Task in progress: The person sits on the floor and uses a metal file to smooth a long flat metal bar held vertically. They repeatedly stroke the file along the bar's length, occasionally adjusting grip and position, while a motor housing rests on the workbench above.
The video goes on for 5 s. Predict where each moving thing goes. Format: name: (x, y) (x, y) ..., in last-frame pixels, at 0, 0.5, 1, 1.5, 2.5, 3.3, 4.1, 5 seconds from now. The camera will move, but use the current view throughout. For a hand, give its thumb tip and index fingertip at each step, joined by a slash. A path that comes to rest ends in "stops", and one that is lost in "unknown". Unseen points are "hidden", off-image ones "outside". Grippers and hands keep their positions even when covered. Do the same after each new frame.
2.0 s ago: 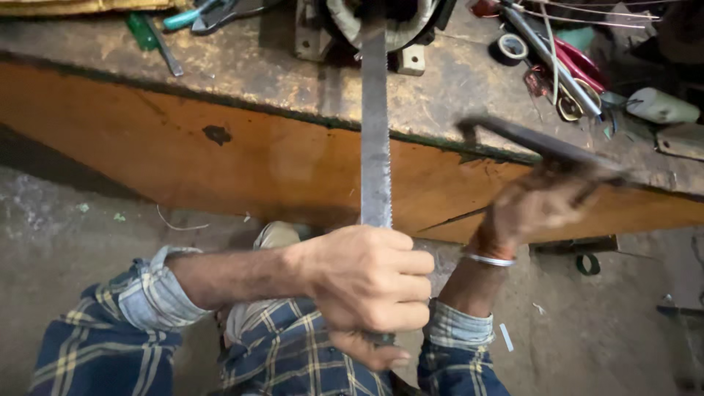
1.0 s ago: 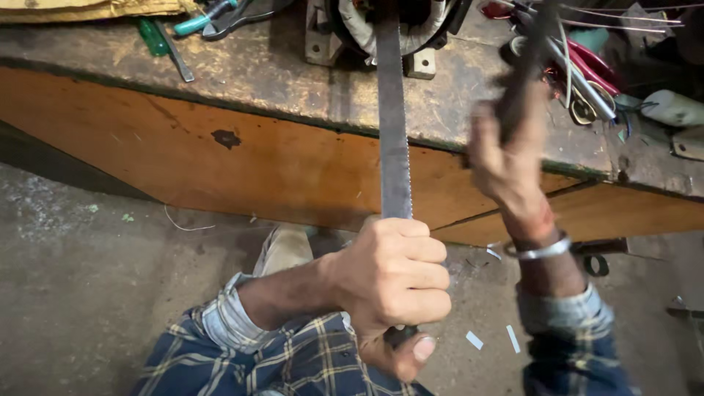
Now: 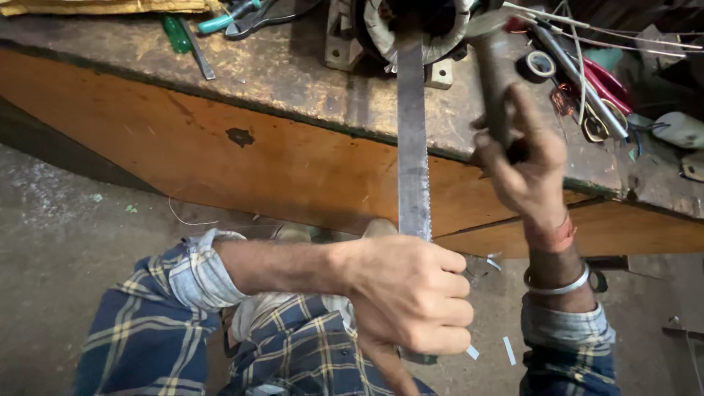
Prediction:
long flat hacksaw blade: (414, 187) (415, 190) (418, 181) (408, 187) (412, 218) (414, 177) (418, 177) (403, 213)
thick steel rod with flared end: (496, 93) (506, 92) (561, 82) (462, 99) (436, 177) (451, 104) (466, 104) (457, 152)
left hand: outside/(422, 324) (443, 395)/(418, 326) outside/(418, 303) outside/(415, 313) outside/(434, 387) (465, 383)/(423, 314) (460, 392)/(421, 299) outside/(411, 375)
right hand: (483, 140)/(518, 89) (488, 121)/(527, 67) (530, 112)/(604, 67) (465, 137)/(469, 82) (429, 195)/(418, 170) (455, 130)/(467, 94) (481, 111)/(481, 70) (460, 166)/(475, 120)

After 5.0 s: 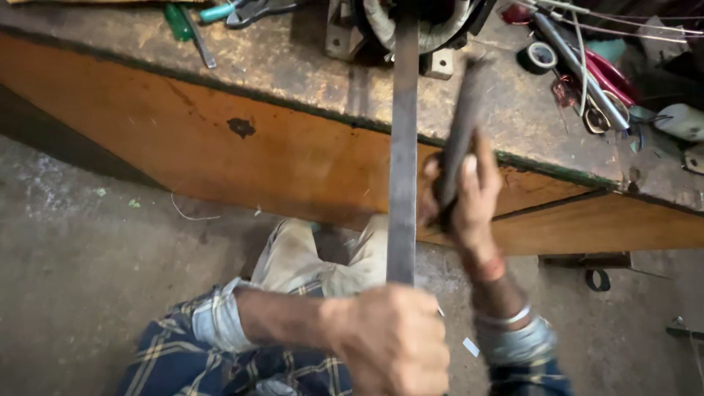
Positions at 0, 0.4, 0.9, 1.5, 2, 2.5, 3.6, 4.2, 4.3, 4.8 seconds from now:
long flat hacksaw blade: (403, 204) (401, 204) (396, 201) (396, 198) (405, 180) (411, 165) (404, 173) (403, 204) (396, 203) (393, 193)
thick steel rod with flared end: (458, 143) (432, 133) (427, 123) (468, 96) (514, 97) (449, 106) (459, 121) (431, 129) (420, 127) (419, 120)
left hand: outside/(410, 364) (397, 392)/(398, 363) (396, 390)/(398, 360) (397, 390)/(398, 349) (416, 395)/(401, 301) (440, 385)/(414, 281) outside/(409, 303) (380, 395)/(396, 366) (374, 390)/(386, 358) (390, 380)/(401, 345)
right hand: (460, 156)/(476, 111) (416, 154)/(447, 108) (423, 147)/(441, 107) (470, 111)/(480, 63) (484, 98)/(494, 53) (454, 121)/(456, 77) (464, 123)/(443, 102) (427, 142)/(406, 133) (419, 138)/(399, 133) (428, 137)/(406, 119)

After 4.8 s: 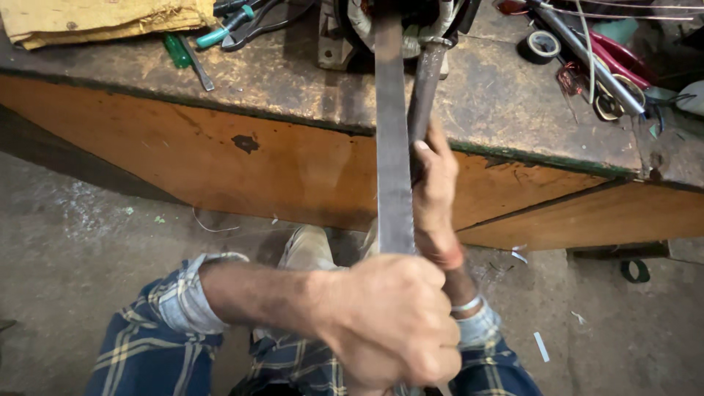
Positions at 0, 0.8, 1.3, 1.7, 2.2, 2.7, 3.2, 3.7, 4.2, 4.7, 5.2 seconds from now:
long flat hacksaw blade: (395, 198) (391, 196) (385, 180) (395, 164) (382, 163) (382, 198) (407, 207) (416, 180) (421, 176) stops
thick steel rod with flared end: (419, 121) (419, 109) (471, 106) (513, 94) (426, 104) (434, 146) (429, 132) (494, 100) (553, 64) (475, 83) (474, 83)
left hand: (401, 387)/(411, 351) (389, 393)/(393, 330) outside/(384, 308) (418, 383)/(392, 278) (390, 384)/(373, 274) outside/(394, 353) outside/(407, 348) outside/(423, 301) (445, 391)/(427, 293) outside/(426, 300) outside/(428, 293)
right hand: (429, 138)/(406, 121) (418, 127)/(435, 81) (465, 131)/(491, 83) (471, 119)/(514, 78) (426, 121)/(447, 74) (437, 159)/(449, 116) (434, 148)/(447, 106) (497, 125)/(523, 73) (536, 102)/(558, 45) (507, 94)/(502, 56) (493, 106)/(483, 53)

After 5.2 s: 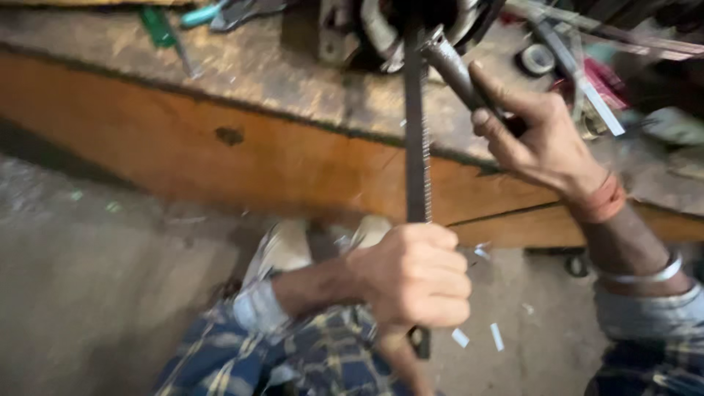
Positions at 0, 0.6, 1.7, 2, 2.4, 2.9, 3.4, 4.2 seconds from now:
long flat hacksaw blade: (418, 185) (423, 197) (434, 217) (442, 213) (440, 210) (445, 211) (438, 190) (445, 190)
thick steel rod with flared end: (470, 92) (460, 80) (448, 147) (462, 145) (455, 138) (605, 50) (573, 46) (555, 32)
left hand: outside/(424, 305) outside/(436, 319) outside/(457, 372) outside/(453, 379) outside/(458, 370) outside/(465, 379) outside/(455, 312) outside/(462, 303)
right hand: (486, 117)/(481, 64) (488, 95)/(482, 43) (443, 170)/(455, 124) (452, 170)/(474, 116) (448, 163)/(464, 111) (595, 75)/(612, 11) (569, 69)/outside (567, 67)/(559, 6)

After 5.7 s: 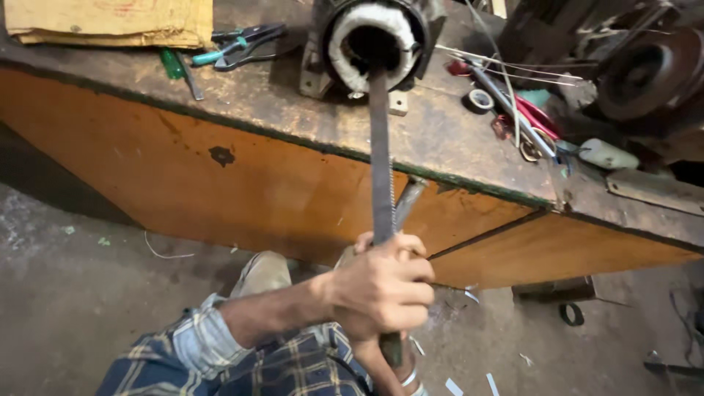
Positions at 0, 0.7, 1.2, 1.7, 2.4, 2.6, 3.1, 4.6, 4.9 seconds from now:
long flat hacksaw blade: (383, 209) (362, 211) (363, 206) (372, 209) (390, 201) (393, 195) (390, 199) (385, 222) (387, 213)
thick steel rod with flared end: (398, 217) (388, 283) (381, 329) (386, 210) (466, 174) (498, 96) (435, 110) (400, 212) (400, 204)
left hand: (398, 341)/(406, 314) (374, 334)/(364, 306) (371, 348)/(362, 315) (370, 259)/(363, 243) (402, 319)/(389, 311) (415, 326)/(398, 306) (393, 340)/(392, 295) (409, 378)/(411, 364) (408, 370)/(408, 350)
right hand: (396, 293)/(373, 274) (360, 301)/(329, 281) (393, 287)/(367, 277) (396, 224)/(353, 206) (459, 189)/(481, 140) (485, 127)/(498, 79) (444, 138)/(430, 91) (402, 223)/(392, 207) (407, 215)/(388, 201)

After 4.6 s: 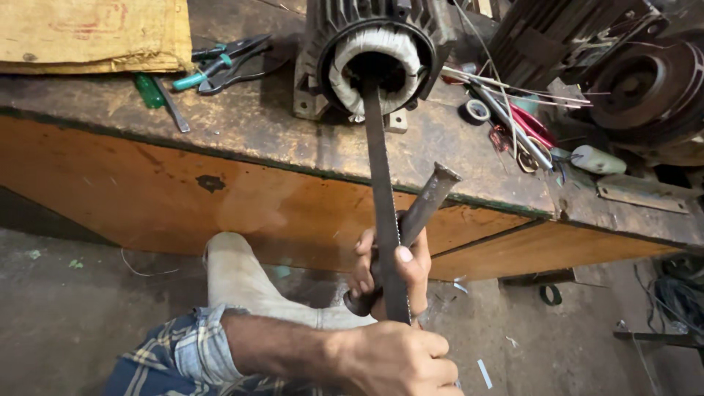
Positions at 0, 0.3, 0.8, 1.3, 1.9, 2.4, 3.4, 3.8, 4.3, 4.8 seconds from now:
long flat hacksaw blade: (388, 242) (390, 234) (381, 223) (376, 231) (372, 249) (345, 240) (304, 243) (321, 239) (331, 239) (326, 228)
thick steel rod with flared end: (405, 233) (404, 224) (461, 128) (430, 156) (394, 217) (364, 198) (367, 182) (386, 185) (356, 210) (347, 176)
left hand: outside/(423, 383) (422, 392)/(421, 373) (398, 385)/(393, 313) (399, 368)/(390, 345) outside/(368, 391) outside outside (338, 385)/(328, 385) outside (324, 374)/(316, 368)
right hand: (410, 247)/(395, 226) (413, 237)/(390, 220) (432, 143)/(432, 114) (437, 160)/(432, 129) (383, 216)/(362, 216) (360, 197)/(342, 193) (374, 185)/(381, 146) (397, 189)/(405, 158) (370, 225)/(364, 186) (345, 181)/(345, 149)

